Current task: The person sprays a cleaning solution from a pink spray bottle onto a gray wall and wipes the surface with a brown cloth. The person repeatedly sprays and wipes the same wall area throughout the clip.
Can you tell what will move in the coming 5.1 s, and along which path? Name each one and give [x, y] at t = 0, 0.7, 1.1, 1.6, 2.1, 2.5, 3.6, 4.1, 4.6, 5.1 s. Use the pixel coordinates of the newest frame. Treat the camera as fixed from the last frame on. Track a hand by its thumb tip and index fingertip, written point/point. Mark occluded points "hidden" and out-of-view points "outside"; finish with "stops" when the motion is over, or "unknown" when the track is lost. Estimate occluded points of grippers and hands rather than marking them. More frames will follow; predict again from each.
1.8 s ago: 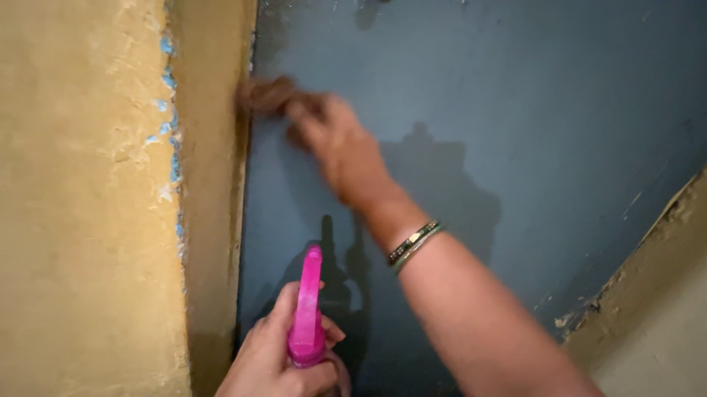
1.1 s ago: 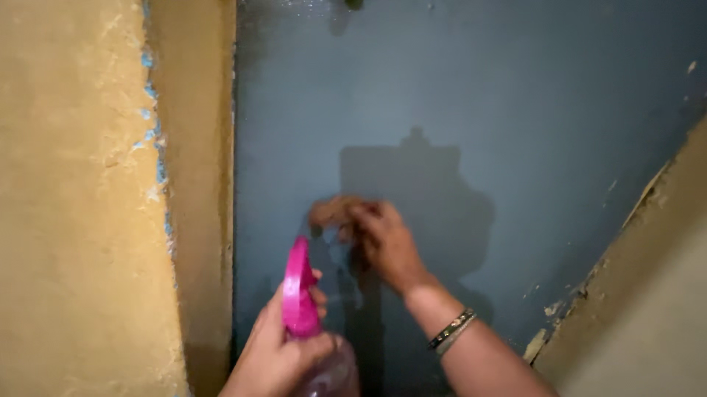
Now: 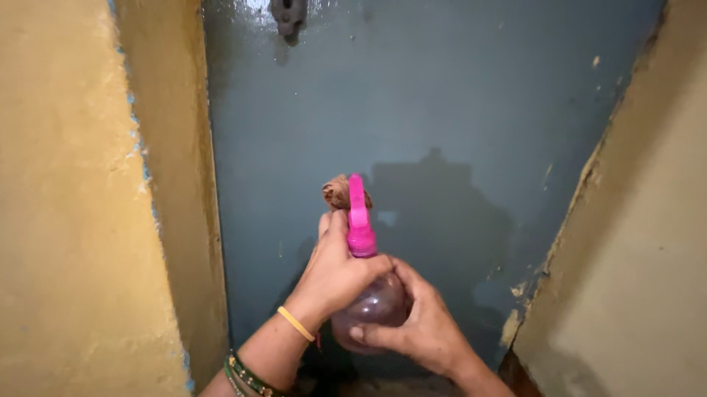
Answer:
pink spray bottle: [365, 265] [400, 235] [385, 231] [383, 242] [392, 289] [381, 300] [381, 331] [372, 350] [364, 340] [356, 354]
brown cloth: [339, 194] [363, 227] [349, 223] [349, 227] [310, 234] [291, 179] [276, 118] [313, 248] [264, 197] [298, 267]
left hand: [389, 258]/[360, 221] [417, 336]/[382, 250] [407, 315]/[353, 242] [390, 316]/[348, 239] [319, 247]/[306, 224] [298, 179]/[287, 168] [274, 147]/[279, 122] [298, 268]/[331, 257] [252, 224]/[269, 206] [291, 296]/[306, 289]
right hand: [355, 334]/[365, 263] [401, 296]/[397, 241] [381, 269]/[380, 224] [358, 243]/[360, 231] [371, 293]/[377, 262] [359, 312]/[364, 271] [382, 341]/[368, 298] [365, 349]/[353, 314] [344, 352]/[349, 301] [332, 374]/[337, 319]

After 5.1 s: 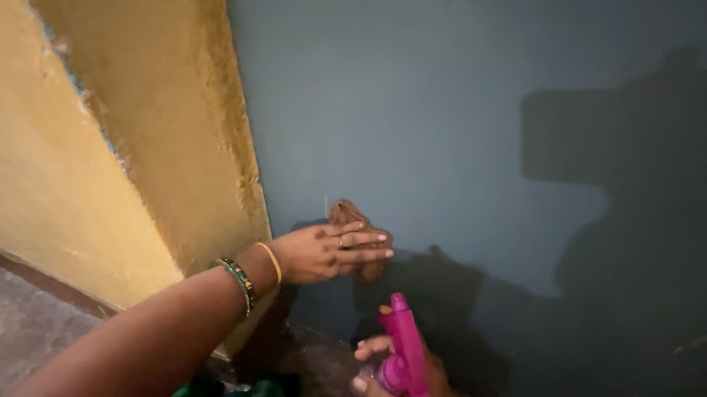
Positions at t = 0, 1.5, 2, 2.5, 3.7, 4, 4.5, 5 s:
pink spray bottle: [398, 368] [414, 368] [423, 366] [425, 365] [416, 364] [417, 361] [420, 363] [418, 368]
brown cloth: [361, 234] hidden hidden hidden [300, 94] [369, 199] [273, 85] [402, 249]
right hand: [361, 377]/[390, 314] [407, 366]/[411, 319] [397, 365]/[424, 310] [384, 369]/[423, 309] [384, 369]/[411, 308] [385, 365]/[413, 308] [385, 367]/[414, 310] [382, 373]/[412, 312]

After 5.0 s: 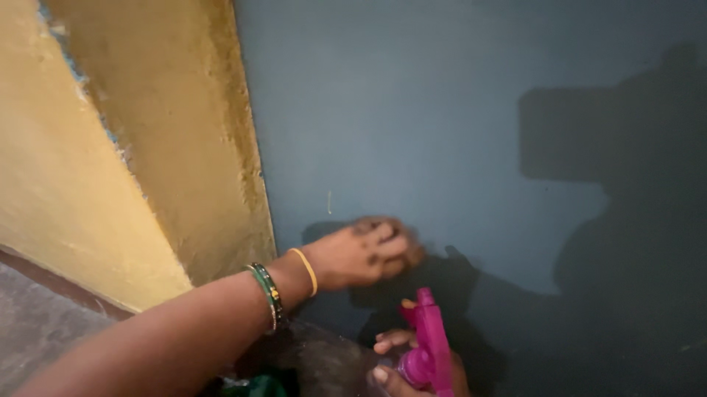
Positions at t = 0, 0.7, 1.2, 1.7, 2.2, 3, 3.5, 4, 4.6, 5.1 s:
pink spray bottle: [418, 363] [419, 361] [420, 359] [430, 356] [433, 357] [430, 358] [433, 356] [433, 358] [425, 354] [424, 354]
brown cloth: [402, 243] [288, 97] [313, 74] [373, 75] [345, 64] [303, 46] [437, 127] [374, 93] [360, 108] [353, 211]
left hand: [377, 259]/[399, 251] [293, 131]/[295, 100] [300, 101]/[301, 69] outside outside outside [407, 163]/[422, 138] [348, 125]/[361, 97] [347, 144]/[352, 115] [340, 231]/[365, 224]
right hand: [381, 368]/[411, 307] [383, 366]/[414, 304] [380, 359]/[420, 307] [432, 355]/[420, 312] [417, 350]/[425, 309] [439, 357]/[420, 316] [414, 357]/[429, 309] [392, 356]/[438, 308] [389, 365]/[425, 306] [387, 359]/[420, 308]

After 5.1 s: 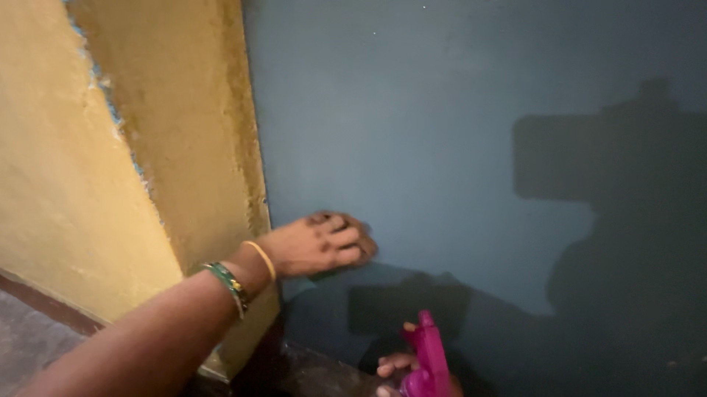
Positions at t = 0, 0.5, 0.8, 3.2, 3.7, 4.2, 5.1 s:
pink spray bottle: [423, 376] [420, 376] [421, 379] outside [397, 388] [428, 393] [425, 385]
brown cloth: [351, 235] [288, 121] [293, 66] hidden [637, 220] [522, 255] [396, 292]
left hand: [339, 254]/[363, 247] [280, 146]/[275, 113] [300, 57]/[261, 19] outside [589, 221]/[641, 227] unknown
right hand: [386, 382]/[418, 330] [389, 385]/[420, 328] [395, 384]/[423, 332] [402, 374]/[390, 359] [393, 383]/[385, 355] [396, 379]/[429, 334] [390, 386]/[424, 331]

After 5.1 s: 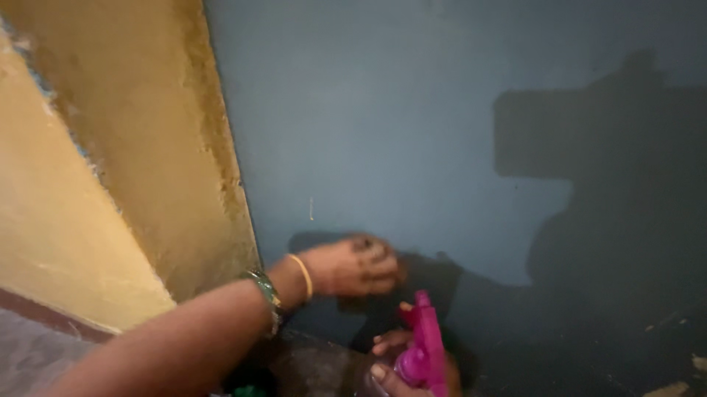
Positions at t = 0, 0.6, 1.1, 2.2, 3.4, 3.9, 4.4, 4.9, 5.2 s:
pink spray bottle: [413, 363] [407, 365] [412, 363] [413, 370] [404, 375] [402, 372] [405, 369] [409, 369] [419, 366]
brown cloth: [382, 270] [298, 149] [304, 185] hidden [290, 81] [421, 43] [565, 2] [550, 148] [541, 225]
left hand: [354, 274]/[386, 276] [284, 180]/[288, 148] [281, 207]/[305, 192] unknown
right hand: [377, 366]/[411, 308] [372, 371]/[399, 312] [374, 371]/[403, 310] [378, 369]/[413, 315] [363, 384]/[398, 322] [363, 377]/[400, 316] [371, 375]/[403, 319] [373, 375]/[406, 319] [386, 371]/[420, 312]

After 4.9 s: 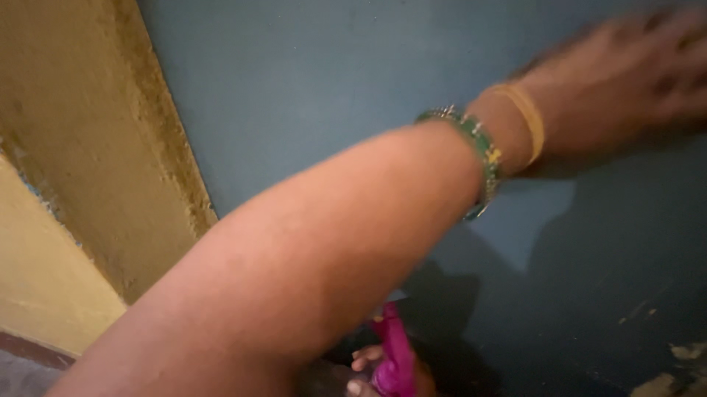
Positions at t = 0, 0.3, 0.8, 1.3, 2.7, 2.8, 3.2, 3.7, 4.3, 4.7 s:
pink spray bottle: [391, 372] [400, 367] [414, 361] [403, 367] [397, 351] [398, 351] [401, 354] [382, 365] [375, 371] [374, 368]
brown cloth: [510, 148] [507, 222] [353, 205] [392, 191] [307, 243] [301, 221] [330, 156] [326, 223] [325, 229] [273, 145]
left hand: [633, 104]/[679, 95] [471, 228]/[503, 231] [324, 219]/[351, 199] [362, 208]/[381, 189] [305, 246]/[307, 221] [302, 217]/[296, 192] [313, 177]/[322, 145] [304, 234]/[326, 219] [302, 245]/[324, 227] [251, 158]/[261, 123]
right hand: [356, 378]/[388, 321] [367, 374]/[401, 314] [378, 358]/[411, 311] [367, 368]/[399, 312] [363, 352]/[391, 302] [364, 350]/[388, 307] [367, 354]/[390, 308] [346, 372]/[369, 316] [341, 380]/[357, 335] [338, 379]/[354, 339]

